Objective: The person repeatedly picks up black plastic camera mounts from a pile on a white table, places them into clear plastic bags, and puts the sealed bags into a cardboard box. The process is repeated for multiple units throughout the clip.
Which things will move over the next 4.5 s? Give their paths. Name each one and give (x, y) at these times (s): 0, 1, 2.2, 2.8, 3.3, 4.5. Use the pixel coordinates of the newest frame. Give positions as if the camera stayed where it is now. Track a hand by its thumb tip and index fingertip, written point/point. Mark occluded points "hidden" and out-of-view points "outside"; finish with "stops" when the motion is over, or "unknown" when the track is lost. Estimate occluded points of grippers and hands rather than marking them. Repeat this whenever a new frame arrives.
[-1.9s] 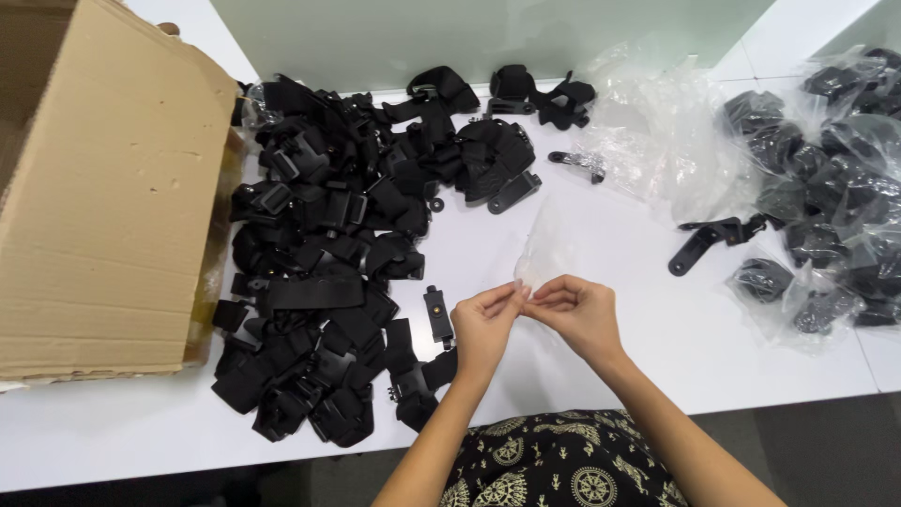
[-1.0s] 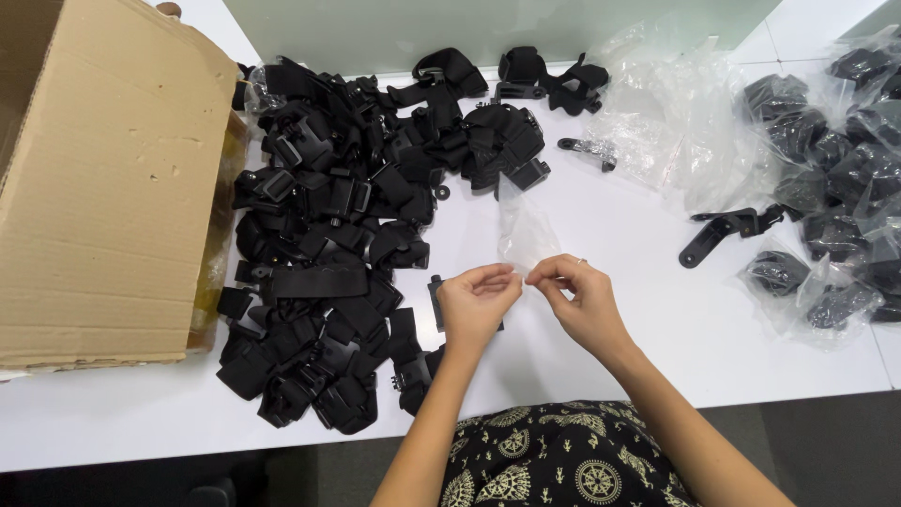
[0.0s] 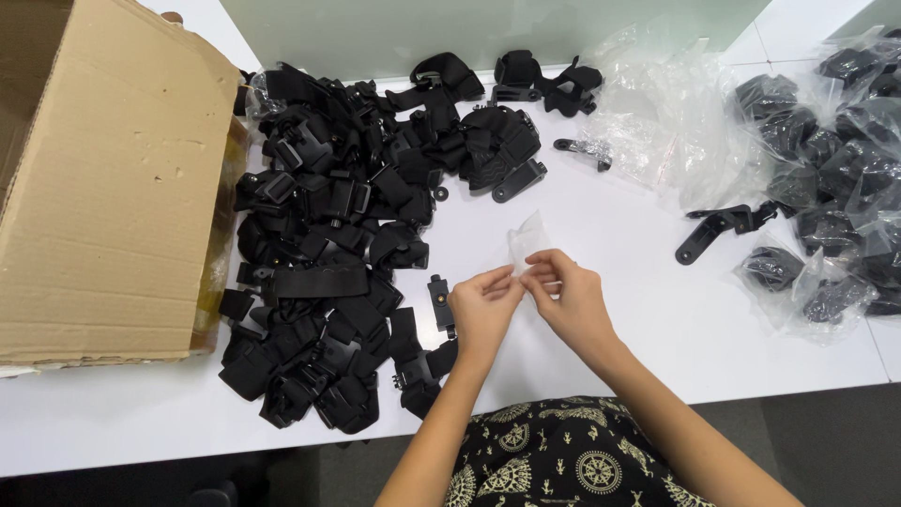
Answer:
black camera mount with strap: (518, 135) (518, 135) (518, 135) (518, 135) (513, 129) (564, 142)
left hand: (520, 281)/(509, 266) (507, 292)/(517, 277) (471, 259)/(475, 244) (436, 228)/(437, 220) (437, 228)/(441, 220) (429, 249)/(431, 240)
right hand: (527, 278)/(529, 262) (557, 286)/(533, 279) (575, 285)/(568, 278) (523, 151)/(542, 120) (513, 134)/(537, 122) (586, 137)/(578, 126)

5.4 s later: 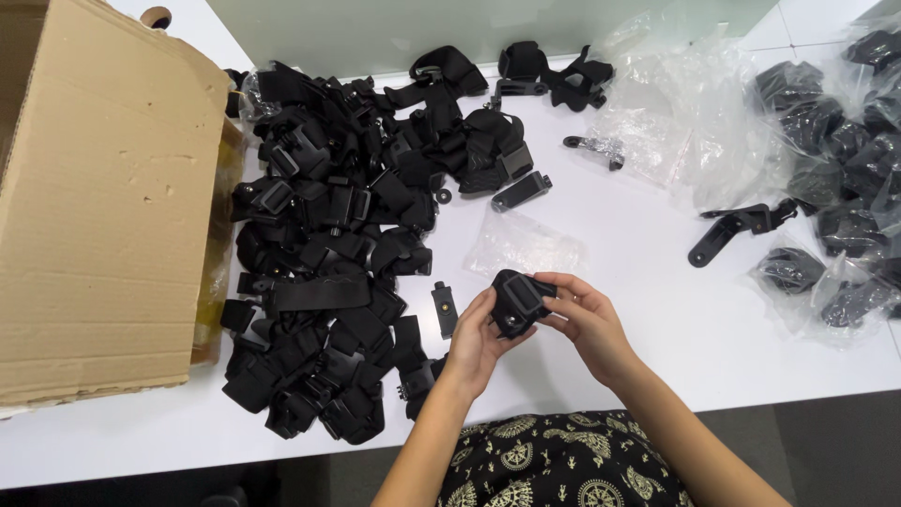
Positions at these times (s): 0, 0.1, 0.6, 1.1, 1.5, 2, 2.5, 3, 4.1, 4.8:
black camera mount with strap: (518, 301) (517, 303) (487, 303) (485, 296) (509, 301) (517, 306) (516, 305) (513, 302) (525, 323) (628, 300)
left hand: (489, 289)/(513, 288) (487, 292)/(510, 285) (473, 298)/(498, 295) (452, 294)/(453, 274) (487, 335)/(486, 274) (489, 328)/(499, 277) (475, 327)/(492, 277) (476, 328)/(488, 275) (528, 342)/(524, 316) (518, 359)/(503, 274)
right hand: (549, 298)/(535, 278) (547, 303)/(535, 281) (561, 296)/(545, 282) (555, 308)/(545, 294) (533, 324)/(530, 294) (561, 289)/(553, 291) (572, 298)/(542, 299) (549, 299)/(533, 285) (581, 285)/(539, 296) (658, 284)/(634, 286)

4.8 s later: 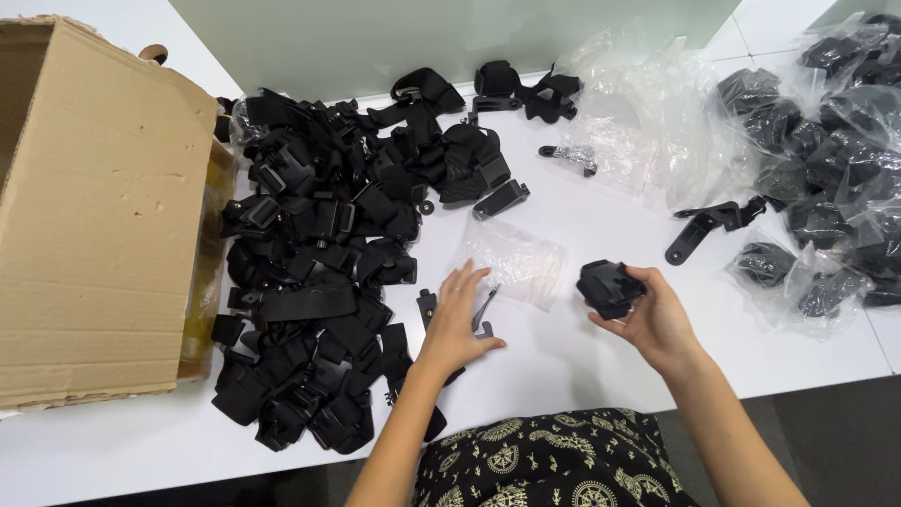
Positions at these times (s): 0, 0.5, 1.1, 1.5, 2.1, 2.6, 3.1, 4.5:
clear plastic zip bag: (512, 263) (502, 262) (544, 279) (544, 299) (558, 298) (558, 295) (562, 304) (541, 320)
black camera mount with strap: (608, 289) (623, 298) (607, 276) (596, 292) (586, 289) (568, 290) (571, 298) (540, 313)
left hand: (507, 352)/(488, 270) (519, 312)/(563, 239) (573, 321)/(596, 232) (580, 335)/(597, 247) (579, 333)/(562, 254) (548, 317)/(545, 300) (554, 321)/(540, 285) (510, 319)/(518, 318)
right hand: (633, 270)/(612, 275) (651, 286)/(634, 280) (621, 258)/(619, 255) (602, 281)/(610, 271) (600, 280)/(599, 268) (590, 277)/(596, 281) (590, 290)/(601, 288) (595, 296)/(581, 288)

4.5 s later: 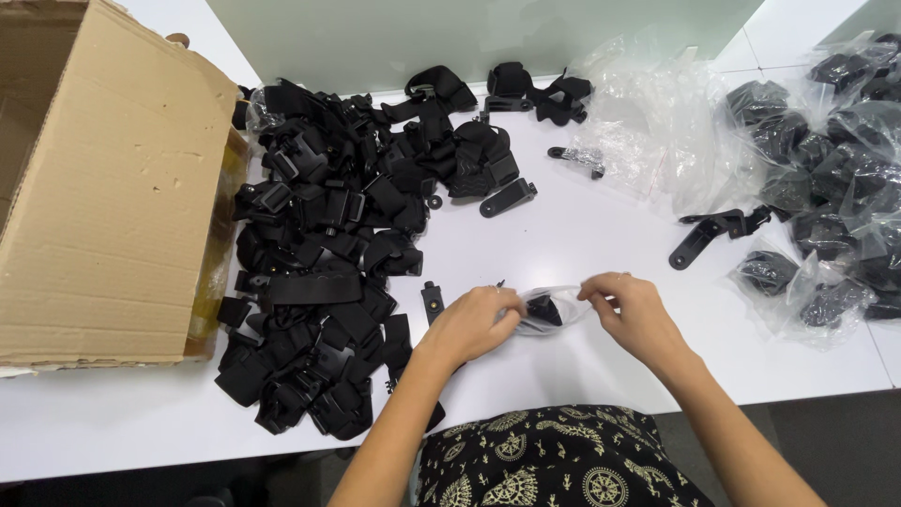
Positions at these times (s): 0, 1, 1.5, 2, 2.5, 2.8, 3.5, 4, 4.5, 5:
clear plastic zip bag: (543, 310) (531, 304) (533, 302) (531, 305) (530, 306) (527, 306) (528, 309) (525, 310) (538, 312) (558, 260)
black camera mount with strap: (541, 311) (525, 308) (529, 306) (529, 307) (529, 310) (524, 310) (528, 313) (526, 314) (538, 318) (551, 265)
left hand: (511, 316)/(518, 315) (488, 295)/(486, 278) (490, 297)/(468, 292) (503, 298)/(496, 296) (508, 300)/(500, 294) (505, 297)/(499, 294) (518, 307)/(511, 303) (522, 311)/(518, 308) (529, 304)/(522, 306) (546, 268)/(514, 279)
right hand: (595, 297)/(582, 289) (587, 291)/(597, 274) (584, 289)/(579, 273) (576, 288)/(579, 284) (564, 295)/(571, 291) (559, 303)/(560, 293) (542, 312)/(547, 308) (539, 320)/(535, 313) (550, 310)/(541, 300) (584, 259)/(605, 249)

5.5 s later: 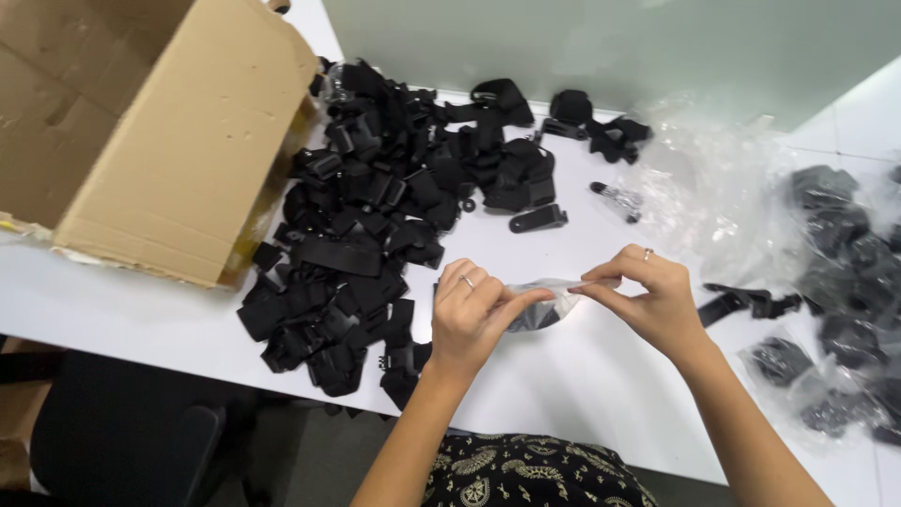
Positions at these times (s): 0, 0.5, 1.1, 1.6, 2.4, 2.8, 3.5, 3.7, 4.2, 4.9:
clear plastic zip bag: (538, 303) (388, 240) outside (91, 148) (89, 202) (89, 202) (89, 202) hidden hidden hidden
black camera mount with strap: (532, 313) (398, 255) outside (88, 191) (86, 225) (86, 225) (86, 225) hidden hidden hidden
open brown cardboard box: (134, 120) (134, 120) (134, 120) (134, 120) (134, 120) (16, 114) (165, 150) stops
left hand: (547, 296)/(505, 313) (365, 226)/(337, 206) (64, 139)/outside (123, 182)/(115, 143) (159, 192)/(157, 163) (16, 109)/outside (424, 275)/(395, 208) (485, 305)/(463, 241) (510, 342)/(493, 271) (507, 340)/(491, 271)
right hand: (582, 291)/(592, 281) (451, 225)/(464, 225) (34, 32)/(66, 30) (62, 158)/(56, 113) (81, 159)/(74, 116) (168, 216)/(165, 161) (438, 319)/(449, 277) (527, 312)/(550, 271) (694, 280)/(762, 250) (730, 275)/(732, 266)

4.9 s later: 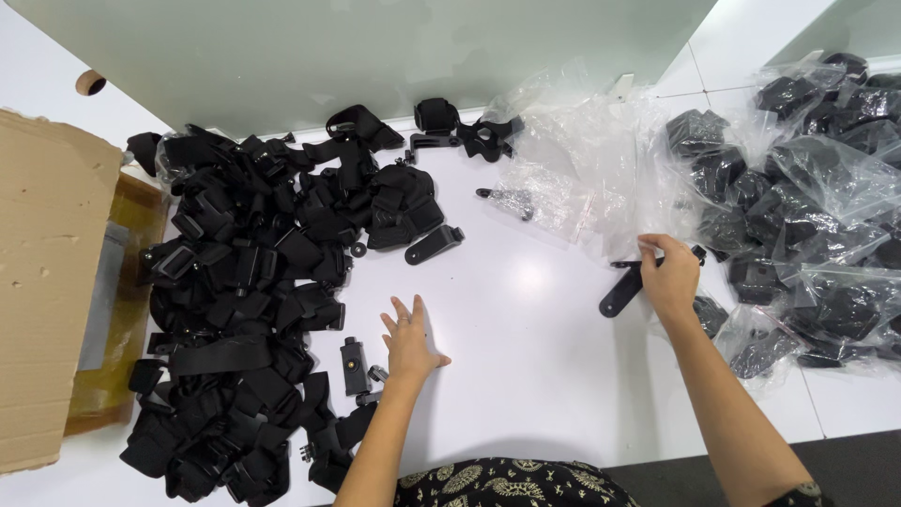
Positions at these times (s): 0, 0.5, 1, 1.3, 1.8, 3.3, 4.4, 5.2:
clear plastic zip bag: (650, 211) (586, 275) (523, 321) (510, 321) (490, 332) (496, 342) (459, 311) (428, 320)
left hand: (450, 364)/(416, 297) (472, 317)/(448, 292) (485, 351)/(492, 341) (471, 345)/(470, 337) (484, 355)/(476, 349) (480, 364)/(492, 346) (424, 340)/(425, 321) (312, 333)/(309, 318)
right hand: (643, 244)/(643, 235) (649, 257)/(643, 252) (573, 307)/(562, 295) (554, 310)/(591, 285) (493, 370)/(493, 361) (525, 352)/(505, 336) (501, 340)/(497, 334) (412, 418)/(340, 381)

